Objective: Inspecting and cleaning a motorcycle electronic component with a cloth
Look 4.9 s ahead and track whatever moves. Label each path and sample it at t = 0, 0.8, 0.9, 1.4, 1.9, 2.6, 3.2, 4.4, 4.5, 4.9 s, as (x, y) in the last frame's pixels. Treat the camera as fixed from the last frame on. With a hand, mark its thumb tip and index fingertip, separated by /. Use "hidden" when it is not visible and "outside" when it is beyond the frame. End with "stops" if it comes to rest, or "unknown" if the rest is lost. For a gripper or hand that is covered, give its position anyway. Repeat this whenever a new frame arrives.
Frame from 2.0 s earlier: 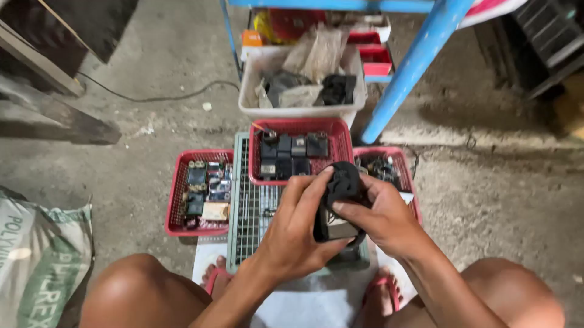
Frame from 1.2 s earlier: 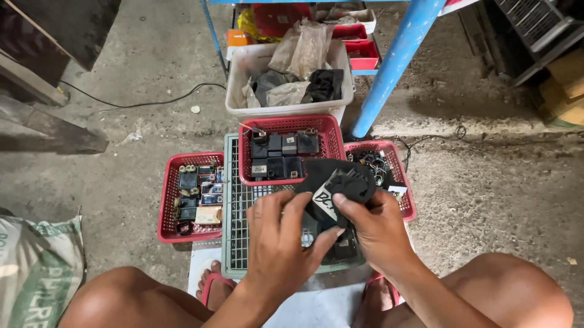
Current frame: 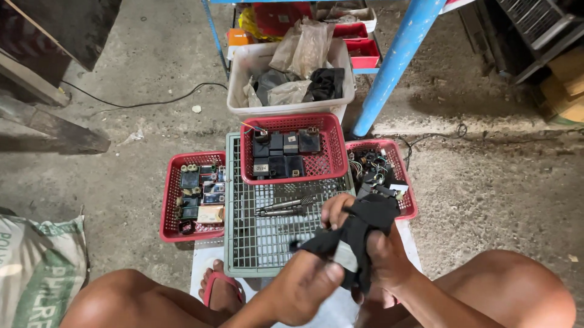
black electronic module with white label: (350, 251) (332, 234) (331, 231) (313, 219) (306, 218) (318, 224) (320, 223) (325, 235) (327, 236) (319, 226)
black cloth: (367, 221) (376, 223) (379, 223) (374, 217) (363, 213) (356, 232) (349, 238) (358, 243) (360, 241) (357, 230)
left hand: (340, 267)/(359, 259) (304, 224)/(341, 239) (306, 229)/(339, 227) (284, 214)/(323, 209) (279, 211)/(322, 210) (297, 217)/(314, 211) (296, 216)/(304, 219) (306, 239)/(332, 215) (313, 245)/(338, 221) (295, 224)/(328, 211)
right hand: (378, 238)/(342, 233) (357, 226)/(347, 212) (359, 226)/(351, 207) (357, 217)/(349, 189) (355, 210)/(360, 185) (340, 218)/(341, 198) (338, 220)/(341, 212) (352, 225)/(344, 210) (351, 227)/(342, 208) (336, 233)/(341, 208)

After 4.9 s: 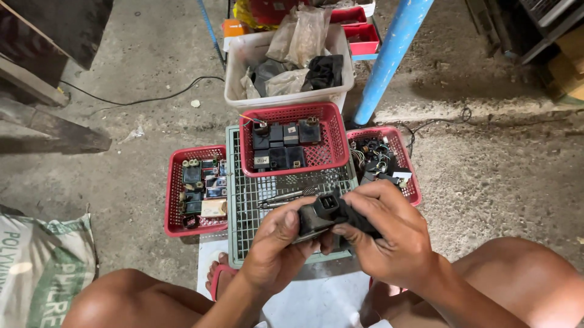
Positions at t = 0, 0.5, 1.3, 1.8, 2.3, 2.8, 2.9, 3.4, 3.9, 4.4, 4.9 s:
black electronic module with white label: (318, 218) (321, 222) (315, 210) (316, 212) (315, 226) (301, 248) (302, 243) (325, 255) (317, 257) (298, 239) (310, 246)
black cloth: (358, 221) (355, 228) (338, 226) (344, 226) (360, 230) (348, 245) (345, 229) (351, 206) (331, 209) (347, 249) (344, 268)
left hand: (293, 216)/(328, 203) (300, 231)/(328, 203) (324, 219)/(321, 187) (299, 216)/(326, 193) (290, 217)/(328, 202) (285, 203)/(315, 214) (285, 200)/(314, 209) (332, 231)/(335, 228) (325, 229)/(329, 228) (300, 208)/(312, 203) (303, 211)/(308, 202)
right hand: (337, 224)/(340, 199) (345, 222)/(344, 203) (346, 221)/(342, 199) (349, 212)/(343, 194) (348, 226)/(344, 202) (367, 221)/(358, 192) (364, 225)/(354, 173) (356, 201)/(363, 207) (353, 201)/(370, 164) (352, 238)/(340, 227) (334, 252)/(330, 237)

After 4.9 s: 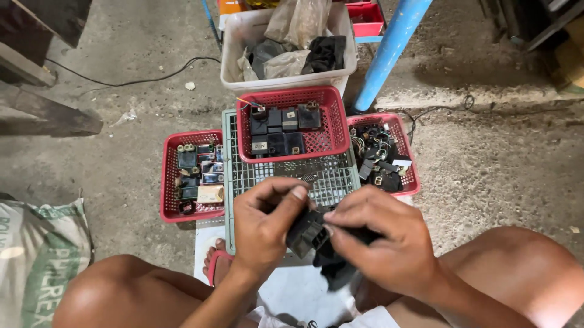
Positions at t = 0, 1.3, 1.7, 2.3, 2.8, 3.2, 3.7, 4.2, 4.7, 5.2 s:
black electronic module with white label: (308, 232) (304, 245) (302, 242) (300, 245) (300, 244) (309, 256) (301, 244) (304, 234) (319, 225) (315, 222)
black cloth: (343, 255) (333, 262) (335, 269) (333, 277) (332, 266) (349, 269) (342, 261) (331, 263) (355, 239) (350, 232)
left hand: (301, 197)/(307, 188) (303, 209)/(309, 202) (299, 200)/(305, 195) (303, 205)/(310, 199) (302, 203)/(311, 197) (315, 218)/(321, 213) (305, 203)/(312, 197) (303, 196)/(308, 190) (333, 238)/(337, 210) (318, 245)/(333, 202)
right hand: (333, 238)/(329, 223) (327, 244)/(331, 227) (331, 251)/(311, 213) (330, 255)/(314, 227) (331, 250)/(316, 222) (335, 247)/(330, 234) (331, 251)/(322, 221) (328, 235)/(318, 209) (342, 221)/(334, 196) (334, 222)/(335, 196)

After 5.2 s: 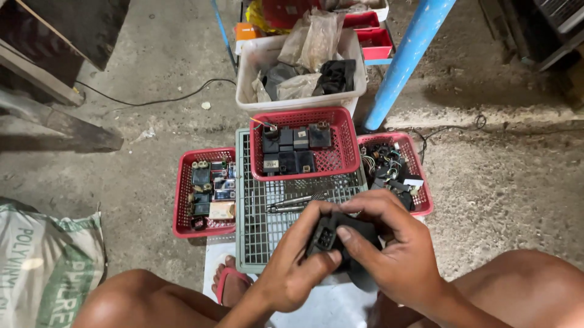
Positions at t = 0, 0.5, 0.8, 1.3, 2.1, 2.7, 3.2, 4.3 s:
black cloth: (360, 248) (360, 235) (359, 235) (369, 234) (358, 255) (377, 235) (370, 233) (375, 239)
left hand: (328, 260)/(342, 217) (335, 260)/(327, 198) (331, 260)/(331, 195) (342, 262)/(338, 210) (340, 259)/(340, 207) (347, 256)/(344, 208) (342, 249)/(341, 207) outside/(343, 296)
right hand: (344, 237)/(345, 212) (350, 239)/(336, 206) (354, 237)/(337, 204) (353, 233)/(345, 203) (356, 231)/(350, 217) (364, 229)/(388, 216) (357, 228)/(374, 223) (356, 282)/(365, 279)

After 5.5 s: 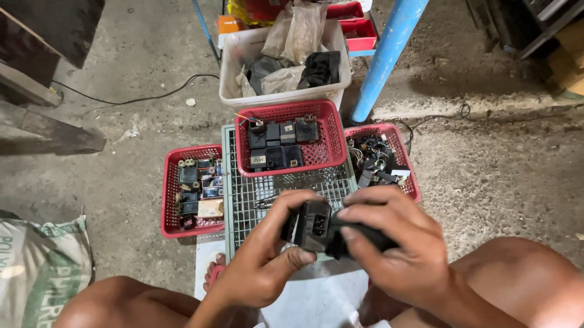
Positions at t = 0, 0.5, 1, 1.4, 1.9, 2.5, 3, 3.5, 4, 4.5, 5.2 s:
black electronic module with white label: (310, 226) (309, 212) (308, 206) (314, 207) (312, 207) (310, 206) (308, 209) (300, 211) (309, 210) (307, 208) (310, 213)
black cloth: (360, 238) (354, 241) (357, 230) (352, 242) (351, 236) (355, 239) (358, 239) (348, 236) (347, 233) (339, 230) (334, 246)
left hand: (317, 256)/(320, 200) (326, 237)/(316, 187) (332, 229)/(315, 180) (321, 225)/(309, 180) (318, 223)/(311, 181) (329, 232)/(312, 183) (325, 231)/(317, 182) (313, 233)/(307, 187) (315, 223)/(312, 186) (312, 219)/(305, 186) (309, 235)/(316, 192)
right hand: (346, 234)/(343, 214) (343, 236)/(337, 219) (345, 224)/(340, 205) (345, 219)/(342, 207) (341, 221)/(336, 211) (352, 227)/(343, 211) (345, 233)/(341, 211) (335, 234)/(328, 218) (343, 222)/(342, 205) (337, 223)/(331, 204) (343, 240)/(336, 228)

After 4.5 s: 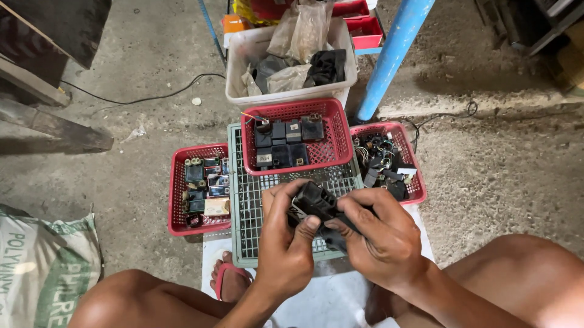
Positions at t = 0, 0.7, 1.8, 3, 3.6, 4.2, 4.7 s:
black electronic module with white label: (313, 206) (316, 211) (307, 207) (305, 212) (320, 214) (319, 214) (319, 221)
black cloth: (345, 228) (341, 243) (342, 230) (348, 226) (352, 224) (347, 238) (349, 234)
left hand: (318, 217)/(311, 184) (315, 232)/(322, 190) (317, 225)/(313, 186) (323, 240)/(302, 187) (317, 233)/(328, 191) (320, 233)/(329, 191) (315, 243)/(330, 202)
right hand: (343, 220)/(337, 201) (349, 237)/(342, 225) (346, 225)/(331, 215) (329, 235)/(324, 219) (346, 216)/(343, 203) (349, 225)/(334, 221) (357, 230)/(340, 218)

